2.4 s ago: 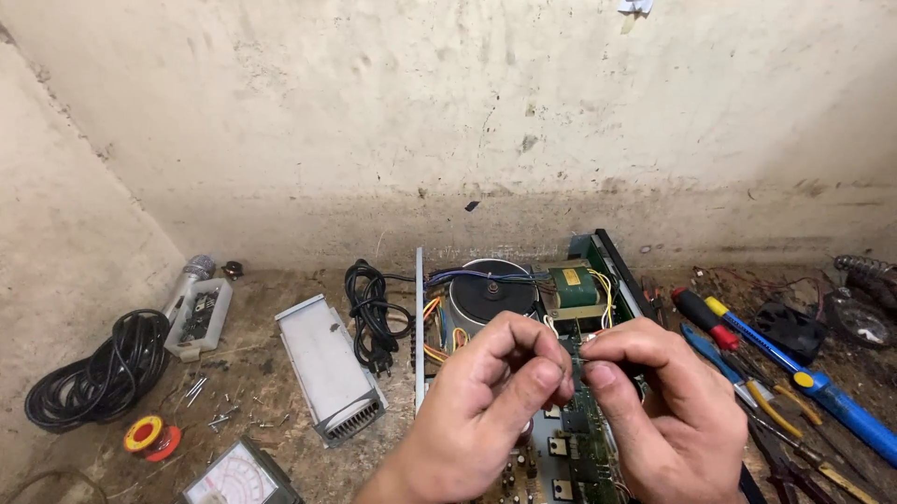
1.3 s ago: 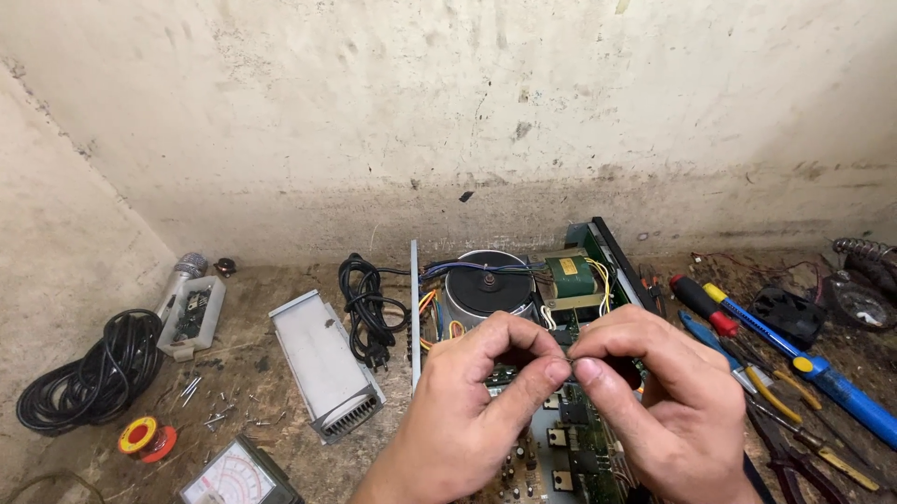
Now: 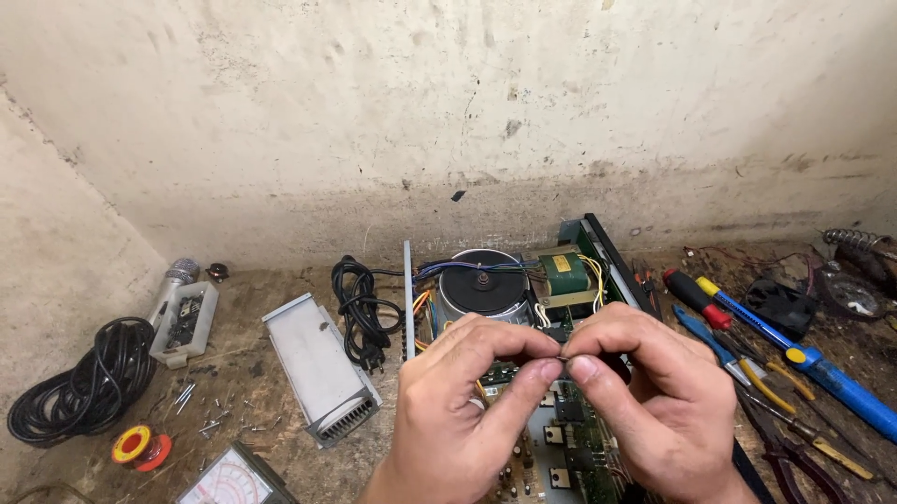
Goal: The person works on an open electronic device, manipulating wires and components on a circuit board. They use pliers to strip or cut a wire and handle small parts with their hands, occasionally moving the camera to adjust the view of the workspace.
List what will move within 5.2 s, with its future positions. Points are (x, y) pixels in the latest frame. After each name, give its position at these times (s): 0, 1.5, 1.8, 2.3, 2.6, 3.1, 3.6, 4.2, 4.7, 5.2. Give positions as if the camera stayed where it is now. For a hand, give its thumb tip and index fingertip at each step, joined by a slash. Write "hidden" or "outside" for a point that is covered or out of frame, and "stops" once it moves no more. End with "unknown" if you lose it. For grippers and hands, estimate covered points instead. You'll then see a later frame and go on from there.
small component with thin wire leads: (563, 358) (554, 353) (544, 346) (542, 343) (556, 362) (550, 350) (544, 349) (542, 345) (551, 351) (557, 359)
left hand: (556, 362)/(550, 353) (542, 356)/(541, 350) (536, 345)/(530, 345) (534, 349)/(533, 350) (548, 367)/(546, 365) (540, 352)/(539, 349) (527, 339)/(526, 342) (520, 337)/(524, 340) (533, 346)/(532, 350) (536, 358)/(536, 359)
right hand: (577, 360)/(570, 366) (568, 356)/(562, 354) (557, 357)/(553, 344) (549, 346)/(551, 326) (563, 354)/(567, 345) (555, 352)/(558, 347) (565, 352)/(561, 346) (558, 345)/(557, 341) (576, 344)/(579, 348) (584, 346)/(579, 369)

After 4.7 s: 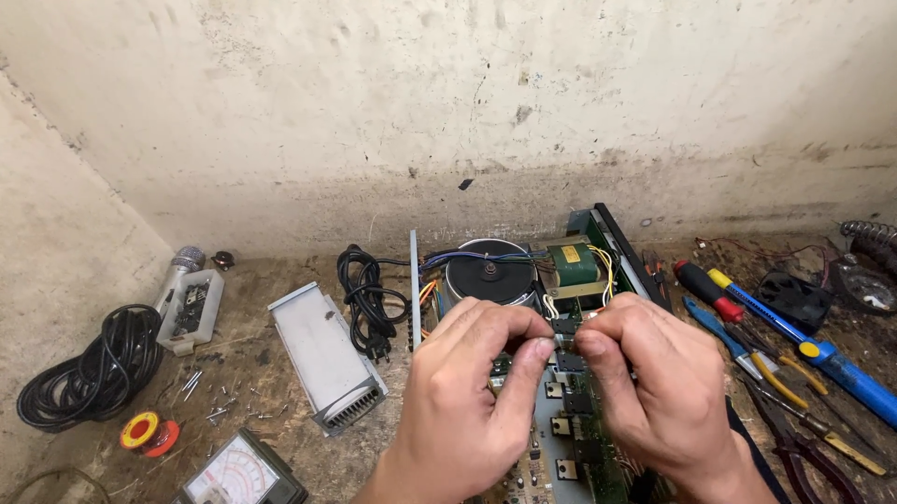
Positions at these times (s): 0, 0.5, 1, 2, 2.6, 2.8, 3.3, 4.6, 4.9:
small component with thin wire leads: (563, 344) (569, 353) (575, 361) (575, 342) (566, 355) (565, 355) (574, 359) (567, 364) (566, 369)
left hand: (545, 340)/(544, 344) (548, 353)/(547, 353) (560, 366)/(564, 366) (549, 347)/(548, 348) (547, 359)/(546, 364) (545, 362)/(547, 364) (550, 364)/(552, 362) (549, 365)/(551, 365) (553, 368)/(551, 371)
right hand: (589, 337)/(591, 341) (598, 340)/(590, 363) (589, 344)/(593, 361) (604, 319)/(595, 354) (584, 351)/(584, 354) (586, 350)/(589, 356) (601, 359)/(590, 355) (575, 371)/(574, 354) (575, 372)/(578, 366)

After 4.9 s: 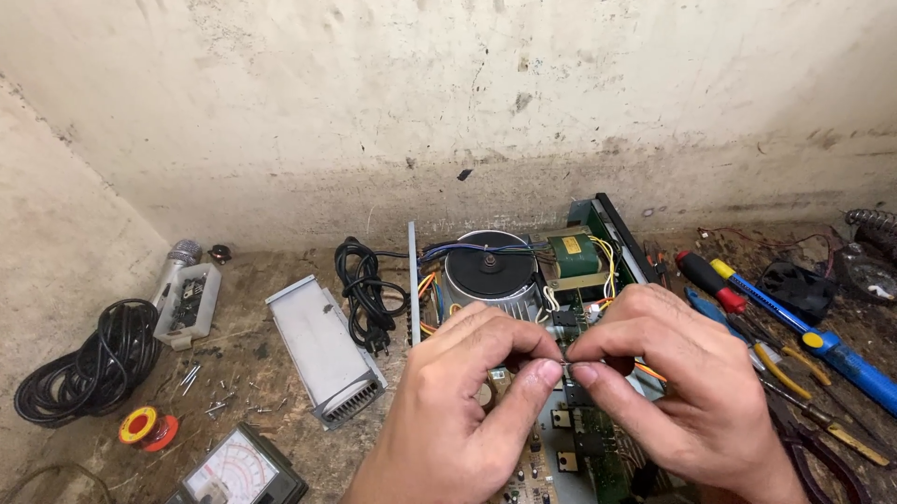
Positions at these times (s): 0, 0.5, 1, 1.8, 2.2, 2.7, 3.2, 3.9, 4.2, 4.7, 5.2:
left hand: (553, 361)/(551, 365) (552, 368)/(545, 369) (549, 363)/(547, 363) (558, 367)/(549, 367) (563, 365)/(556, 368) (569, 373)/(557, 364) (565, 371)/(565, 362) (575, 378)/(565, 357) (567, 371)/(563, 371) (561, 358)/(554, 361) (557, 362)/(551, 367)
right hand: (576, 365)/(579, 359) (567, 375)/(569, 366) (575, 370)/(574, 360) (575, 371)/(577, 372) (577, 369)/(579, 375) (585, 362)/(596, 375) (580, 363)/(587, 373) (593, 351)/(595, 361) (583, 353)/(589, 361) (575, 352)/(581, 361) (575, 353)/(581, 362)

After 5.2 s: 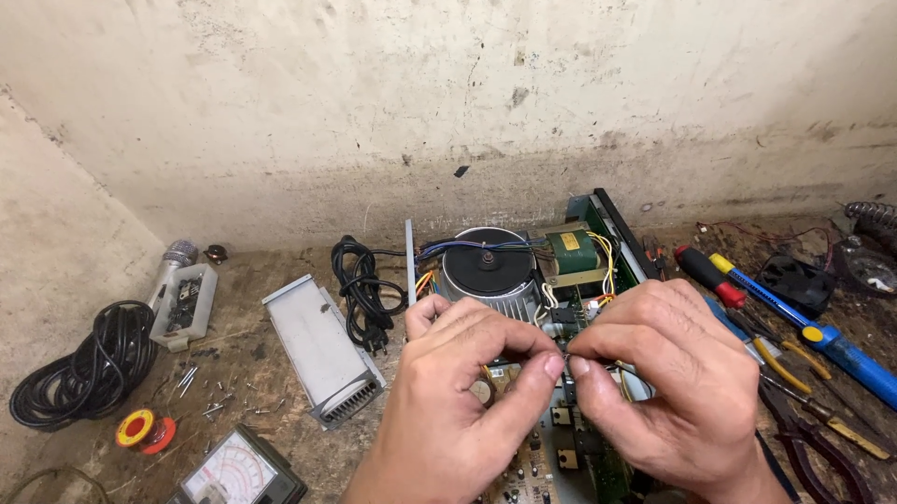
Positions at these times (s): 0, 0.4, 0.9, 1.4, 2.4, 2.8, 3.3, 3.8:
left hand: (555, 360)/(549, 365) (563, 359)/(553, 358) (554, 360)/(549, 367) (561, 372)/(543, 355) (546, 354)/(540, 367) (546, 356)/(541, 358) (541, 351)/(535, 357) (539, 346)/(538, 351)
right hand: (573, 351)/(579, 359) (577, 357)/(582, 359) (579, 371)/(582, 351) (574, 363)/(577, 353) (565, 360)/(569, 353) (567, 359)/(571, 351) (566, 358)/(570, 349) (569, 366)/(562, 349)

